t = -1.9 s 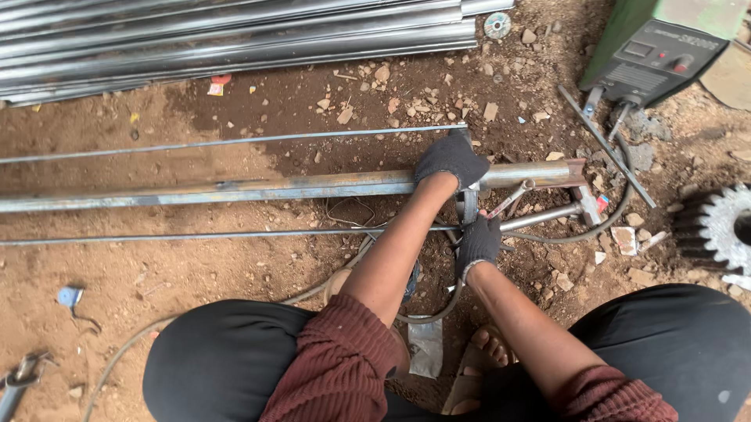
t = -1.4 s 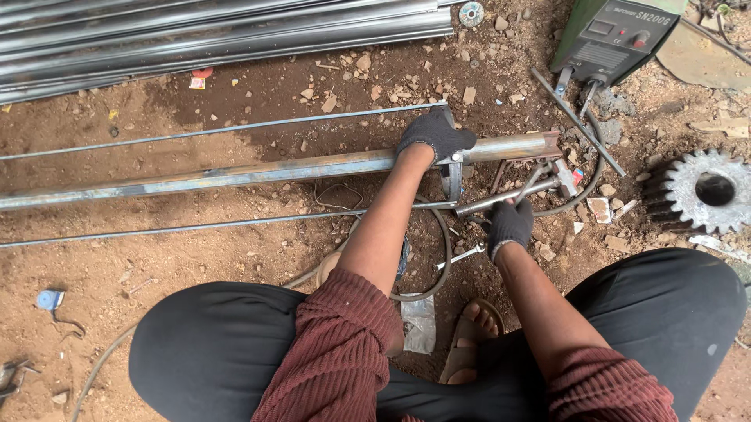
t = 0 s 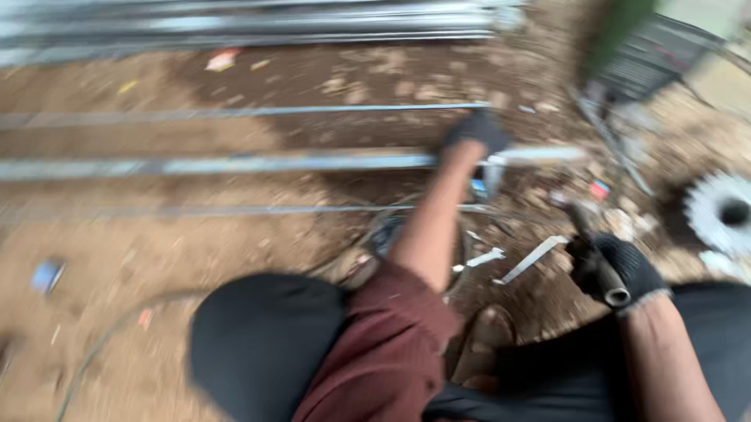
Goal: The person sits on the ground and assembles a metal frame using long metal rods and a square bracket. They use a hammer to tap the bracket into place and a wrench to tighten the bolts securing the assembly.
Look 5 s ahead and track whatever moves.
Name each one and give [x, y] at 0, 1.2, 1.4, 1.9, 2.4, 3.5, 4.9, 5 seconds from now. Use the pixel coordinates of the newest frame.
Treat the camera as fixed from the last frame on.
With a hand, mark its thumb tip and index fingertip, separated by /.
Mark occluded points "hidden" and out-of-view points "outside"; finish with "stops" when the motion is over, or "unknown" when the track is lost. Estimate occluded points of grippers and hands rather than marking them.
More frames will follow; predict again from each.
long metal frame of flat rods and round bracket on a pipe: [270, 163] [285, 168] [283, 168] [271, 166] [278, 168] [279, 166] [265, 163] [267, 165]
hammer with metal pipe handle: [594, 252] [497, 265] [450, 287] [468, 270] [445, 290] [444, 295] [402, 316] [405, 329]
left hand: [512, 136]/[490, 117] [498, 148]/[479, 140] [503, 145]/[474, 130] [492, 119]/[466, 127] [483, 227]/[464, 176] [472, 158]/[466, 147] [418, 145]/[406, 151] [427, 137]/[412, 122]
right hand: [591, 241]/[588, 247] [484, 270]/[481, 271] [453, 287]/[445, 284] [453, 270]/[450, 276] [433, 297]/[427, 297] [432, 295]/[425, 278] [388, 322]/[381, 294] [384, 336]/[377, 310]

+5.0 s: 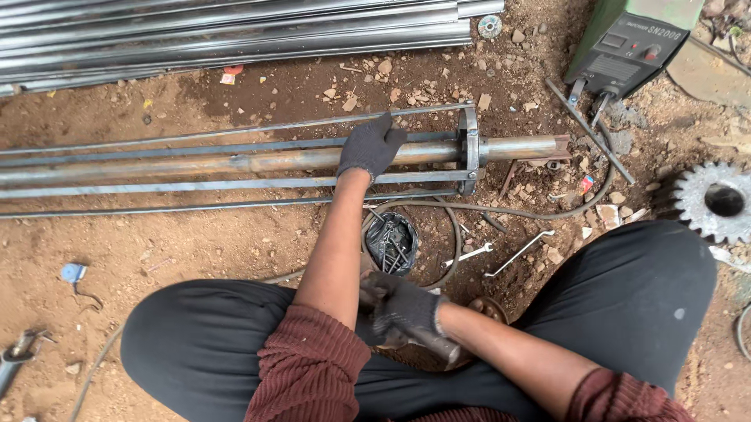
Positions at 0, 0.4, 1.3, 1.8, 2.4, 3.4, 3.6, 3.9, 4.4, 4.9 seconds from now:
long metal frame of flat rods and round bracket on a pipe: [258, 163] [264, 165] [267, 158] [274, 152] [282, 158] [194, 169] [239, 159] [267, 160] [270, 162] [269, 154]
hammer with metal pipe handle: [397, 311] [456, 252] [426, 266] [420, 262] [422, 267] [433, 260] [475, 250] [608, 188] [583, 194] [509, 212]
left hand: [405, 127]/[392, 115] [434, 169]/[421, 151] [410, 141]/[405, 124] [443, 163]/[428, 144] [432, 115]/[420, 119] [440, 160]/[439, 158] [457, 157]/[456, 149] [450, 156]/[450, 150] [447, 158]/[454, 147] [443, 152]/[437, 142]
right hand: [378, 319]/[371, 296] [442, 249]/[446, 230] [415, 257]/[405, 244] [406, 260]/[398, 243] [410, 261]/[404, 249] [418, 252]/[416, 261] [461, 240]/[453, 232] [579, 186]/[615, 175] [556, 201]/[593, 174] [495, 217]/[513, 192]

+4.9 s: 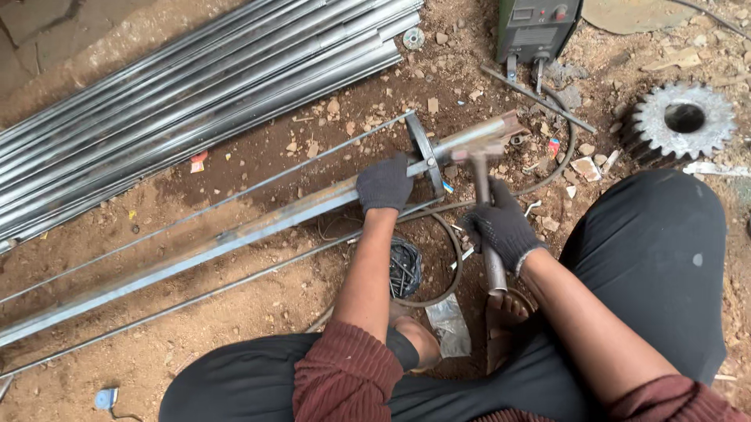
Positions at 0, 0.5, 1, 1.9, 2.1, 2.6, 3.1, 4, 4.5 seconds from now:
hammer with metal pipe handle: [485, 211] [486, 217] [479, 227] [430, 288] [416, 304] [454, 274] [420, 283] [432, 295] [441, 292]
left hand: [406, 174]/[399, 166] [370, 120]/[368, 99] [385, 158]/[388, 130] [377, 145]/[373, 120] [379, 145]/[375, 121] [394, 150]/[377, 118] [450, 192]/[438, 171] [440, 193]/[430, 179] [445, 190]/[434, 182]
right hand: [473, 220]/[482, 191] [479, 209]/[476, 204] [473, 209]/[467, 218] [425, 300]/[419, 272] [418, 312]/[405, 287] [442, 274]/[445, 248] [423, 305]/[412, 284] [437, 304]/[422, 288] [453, 235]/[449, 226]

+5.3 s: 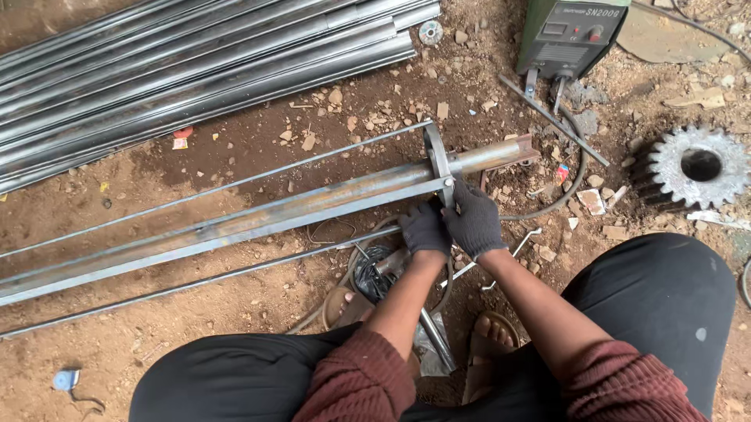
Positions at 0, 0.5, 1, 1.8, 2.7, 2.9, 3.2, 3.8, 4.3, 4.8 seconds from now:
long metal frame of flat rods and round bracket on a pipe: [252, 226] [256, 241] [255, 241] [254, 244] [256, 239] [256, 244] [254, 244] [261, 253] [278, 231] [237, 235]
long offset ring wrench: [516, 250] [516, 250] [516, 250] [516, 250] [516, 250] [516, 250] [516, 250] [516, 250] [527, 265] [518, 222]
left hand: [443, 220]/[436, 209] [422, 223]/[449, 156] [437, 196]/[456, 155] [437, 206]/[456, 152] [445, 216]/[463, 157] [456, 202]/[464, 146] [454, 206]/[464, 162] [449, 215]/[453, 148] [444, 219]/[462, 167] [436, 194]/[458, 134]
right hand: [445, 209]/[450, 176] [448, 216]/[452, 185] [452, 206]/[450, 189] [450, 187]/[461, 184] [454, 190]/[469, 176] [449, 194]/[467, 190] [448, 192]/[465, 190] [453, 197]/[466, 186] [521, 246]/[533, 251] [518, 207]/[526, 202]

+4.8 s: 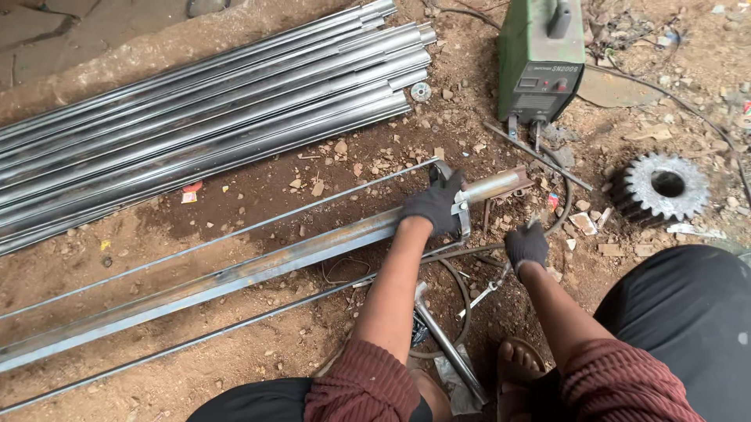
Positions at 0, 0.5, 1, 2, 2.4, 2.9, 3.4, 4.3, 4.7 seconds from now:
long offset ring wrench: [516, 250] [525, 220] [517, 226] [507, 235] [469, 260] [484, 257] [504, 250] [464, 263] [466, 266]
left hand: [445, 223]/[459, 171] [448, 219]/[463, 175] [460, 229]/[458, 172] [459, 221]/[468, 186] [460, 216]/[468, 188] [462, 218]/[450, 161] [468, 191]/[448, 202] [464, 202]/[448, 201] [467, 201]/[450, 199]
right hand: [514, 237]/[520, 233] [486, 218]/[479, 204] [479, 221]/[485, 219] [470, 220]/[464, 212] [456, 220]/[446, 226] [468, 216]/[467, 220] [465, 219]/[466, 223] [440, 246]/[453, 243] [463, 227]/[456, 240]

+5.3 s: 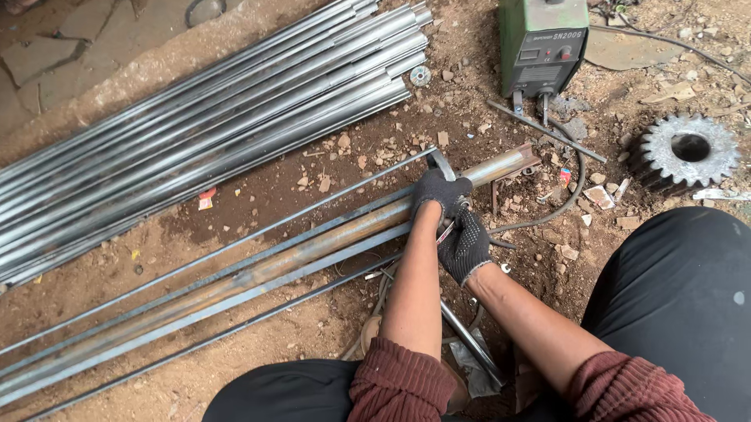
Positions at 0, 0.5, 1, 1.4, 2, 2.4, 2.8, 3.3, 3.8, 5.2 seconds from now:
long offset ring wrench: [441, 239] [437, 239] [431, 232] [452, 239] [486, 251] [510, 259] [530, 210] [523, 200] [520, 208] [519, 201]
right hand: [458, 210]/[452, 210] [429, 251]/[459, 224] [420, 253]/[418, 236] [422, 300]/[426, 290] [415, 255]/[421, 250] [478, 263]/[474, 255] [509, 168]/[502, 158] [459, 214]/[463, 205] [458, 209]/[464, 206] [463, 207]/[463, 204]

